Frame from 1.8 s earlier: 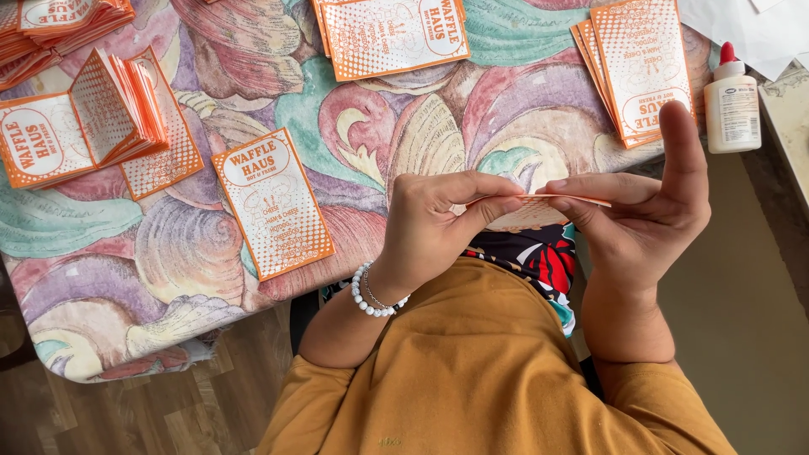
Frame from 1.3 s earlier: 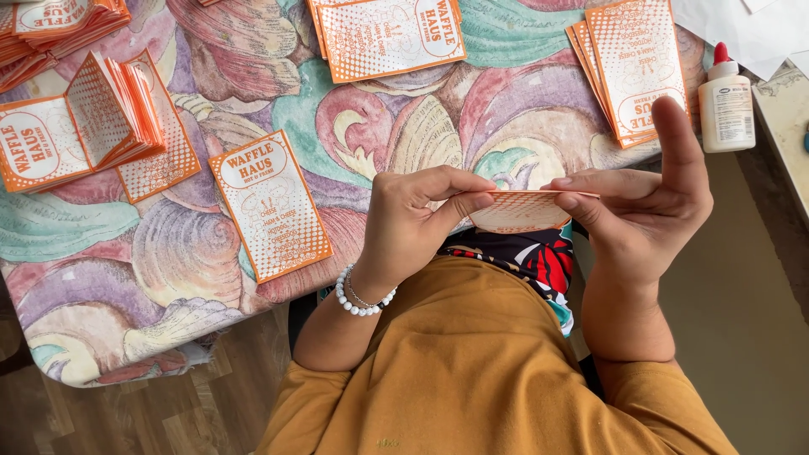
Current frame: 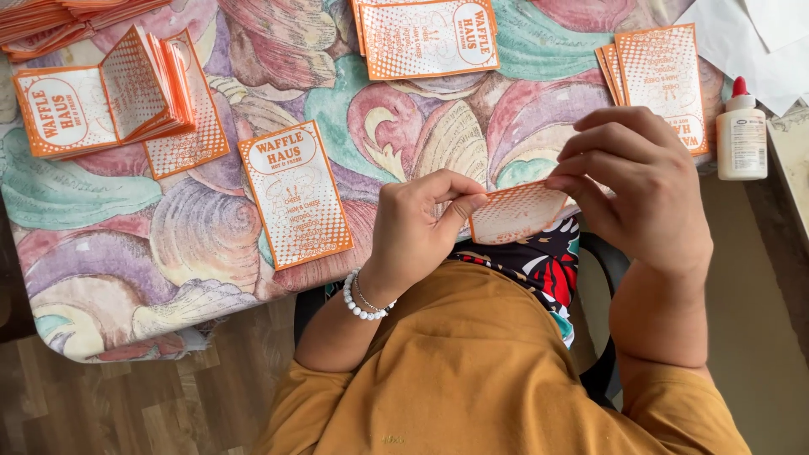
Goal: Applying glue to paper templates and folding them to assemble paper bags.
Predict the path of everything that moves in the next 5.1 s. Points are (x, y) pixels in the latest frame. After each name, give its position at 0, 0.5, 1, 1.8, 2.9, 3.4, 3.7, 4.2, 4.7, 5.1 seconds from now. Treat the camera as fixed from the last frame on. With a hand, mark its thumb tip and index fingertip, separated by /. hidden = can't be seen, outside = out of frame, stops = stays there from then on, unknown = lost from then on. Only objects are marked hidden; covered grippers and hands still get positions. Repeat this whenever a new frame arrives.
orange and white Waffle Haus paper bag: (516, 211) (530, 199) (519, 161) (543, 177) (551, 176) (554, 180) (553, 179) (531, 167) (533, 170) (531, 175)
left hand: (485, 195)/(477, 196) (530, 188)/(513, 167) (444, 167)/(447, 176) (465, 159)/(463, 154) (469, 164)/(468, 153) (468, 168)/(467, 163) (468, 168)/(467, 163) (440, 154)/(436, 149) stops
right hand: (545, 169)/(558, 174) (548, 162)/(556, 162) (584, 158)/(671, 90) (629, 155)/(720, 101) (640, 156)/(731, 99) (642, 159)/(730, 101) (644, 157)/(730, 101) (634, 172)/(729, 82) (618, 149)/(697, 87) (622, 148)/(707, 93)

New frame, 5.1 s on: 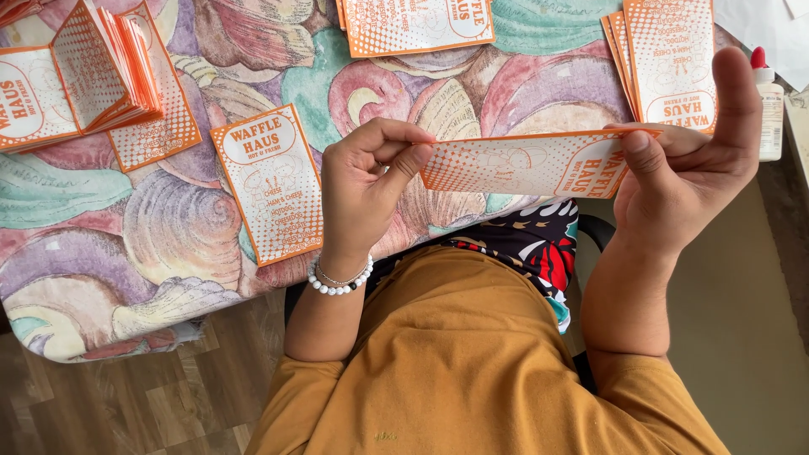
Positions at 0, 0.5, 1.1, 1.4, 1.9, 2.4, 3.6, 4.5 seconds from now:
orange and white Waffle Haus paper bag: (528, 164) (531, 164) (530, 161) (506, 161) (480, 162) (481, 147) (466, 154) (768, 60)
left hand: (429, 146)/(427, 140) (434, 140)/(435, 136) (434, 138)/(435, 135) (419, 137)/(422, 135) (419, 143)/(419, 144) (398, 134)/(399, 138) (356, 130)/(353, 135) (310, 262)/(287, 209)
right hand: (629, 133)/(728, 70) (638, 128)/(749, 68) (636, 123)/(745, 63) (640, 149)/(727, 45) (484, 136)/(510, 136) (635, 108)/(619, 102) (631, 125)/(607, 142) (768, 106)/(767, 100)

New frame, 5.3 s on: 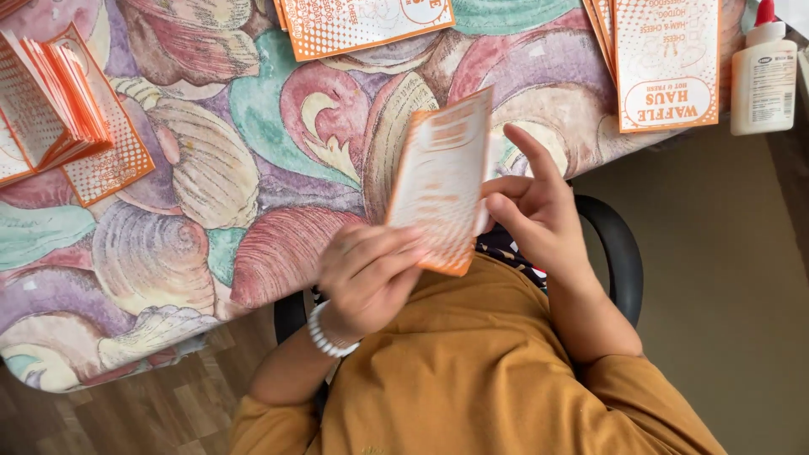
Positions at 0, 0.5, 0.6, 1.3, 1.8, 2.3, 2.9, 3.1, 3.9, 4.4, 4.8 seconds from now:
orange and white Waffle Haus bag template: (440, 181) (456, 124) (457, 115) (474, 108) (482, 109) (451, 100) (429, 114) (432, 115) (425, 120) stops
white glue bottle with red cap: (763, 81) (763, 81) (763, 81) (763, 81) outside (682, 133) (498, 203) (502, 205) (479, 210) (483, 211) (511, 189)
left hand: (430, 252)/(427, 258) (401, 183)/(334, 134) (420, 186)/(424, 138) (419, 226)/(423, 204) (428, 236)/(439, 203) (433, 239)/(442, 200) (411, 235)/(437, 203) (408, 238)/(438, 207) (410, 236)/(438, 203) stops
right hand: (492, 198)/(511, 131) (529, 158)/(543, 90) (537, 136)/(528, 92) (732, 160)/(771, 65) outside unknown

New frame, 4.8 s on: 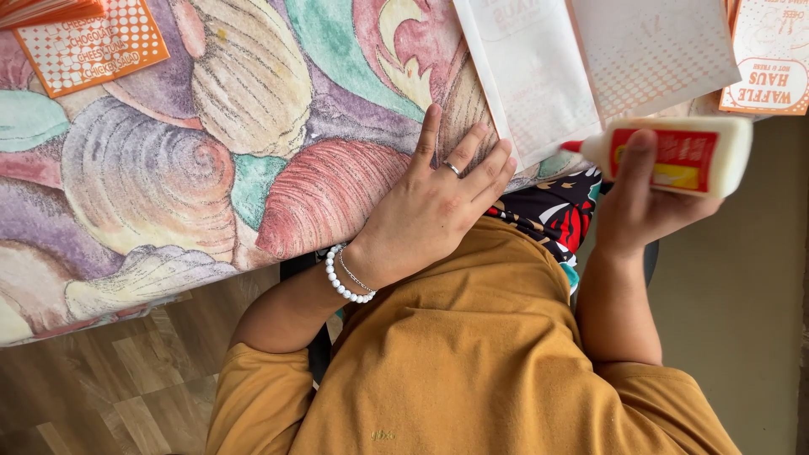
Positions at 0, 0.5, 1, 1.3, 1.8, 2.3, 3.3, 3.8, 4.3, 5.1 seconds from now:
orange and white Waffle Haus bag template: (589, 58) (586, 62) (588, 68) (589, 71) (587, 76) (586, 77) (587, 75) (592, 75) (595, 76) (617, 46)
white glue bottle with red cap: (670, 155) (674, 157) (666, 159) (702, 150) (667, 166) (626, 179) (716, 146) (712, 155) (716, 156) outside
left hand: (478, 194)/(512, 160) (478, 193)/(513, 160) (477, 194)/(515, 158) (478, 192)/(514, 160) (484, 193)/(512, 161) (485, 195)/(509, 163) (487, 192)/(505, 173) (486, 191)/(507, 172) (492, 191)/(510, 171) (575, 20)/(593, 26)
right hand: (647, 133)/(663, 146) (655, 131)/(671, 143) (645, 143)/(686, 161) (681, 126)/(695, 137) (647, 149)/(691, 165) (601, 164)/(664, 183) (702, 127)/(735, 138) (691, 136)/(734, 154) (699, 140)/(741, 157) outside/(804, 165)

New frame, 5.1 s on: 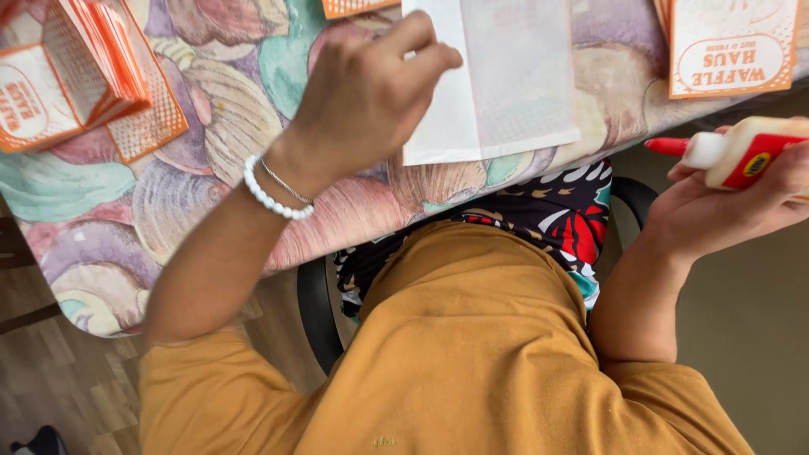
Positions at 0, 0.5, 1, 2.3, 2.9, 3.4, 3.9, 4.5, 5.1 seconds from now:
orange and white Waffle Haus bag template: (480, 76) (480, 85) (494, 125) (499, 59) (500, 60) (502, 60) (504, 64) (504, 66) (493, 61)
white glue bottle with red cap: (752, 154) (801, 185) outside (551, 173) (577, 163) (654, 128) (669, 133) (667, 118) (690, 98)
left hand: (436, 63)/(455, 64) (467, 95)/(498, 64) (467, 144)/(507, 111) (490, 149)/(515, 69) (485, 160)/(515, 69) (483, 161)/(514, 69) (483, 160)/(514, 69) (482, 161)/(514, 70) (475, 164)/(507, 76)
right hand: (804, 155)/(760, 151) outside/(778, 164) outside/(793, 177) (525, 153)/(564, 151) (549, 143)/(585, 143) (627, 110)/(680, 118) (641, 111)/(710, 122) (642, 94)/(681, 101) (668, 75)/(703, 84)

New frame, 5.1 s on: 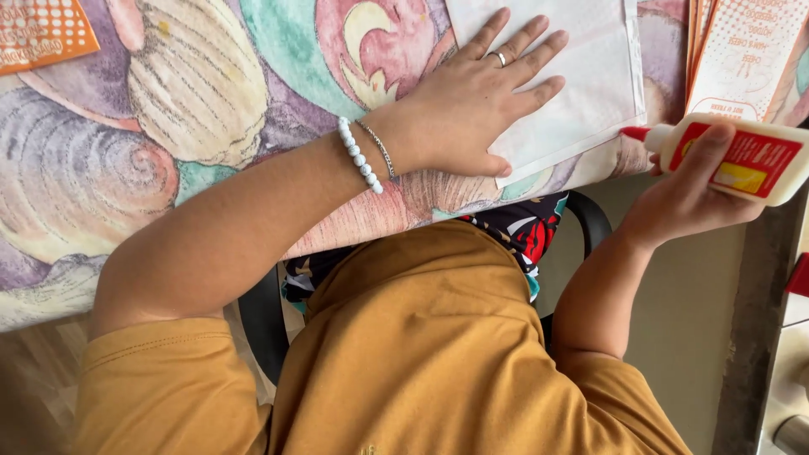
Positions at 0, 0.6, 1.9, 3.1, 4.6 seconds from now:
orange and white Waffle Haus bag template: (552, 61) (550, 60) (552, 65) (553, 81) (593, 125)
white glue bottle with red cap: (733, 155) (729, 166) (739, 175) outside outside
left hand: (501, 171)/(560, 81) (502, 175)/(563, 85) (504, 179)/(567, 88) (508, 201)/(560, 124) (518, 165)/(510, 95)
right hand: (724, 129)/(744, 144) (716, 141)/(748, 156) (716, 147)/(721, 158) outside (622, 273)/(741, 183)

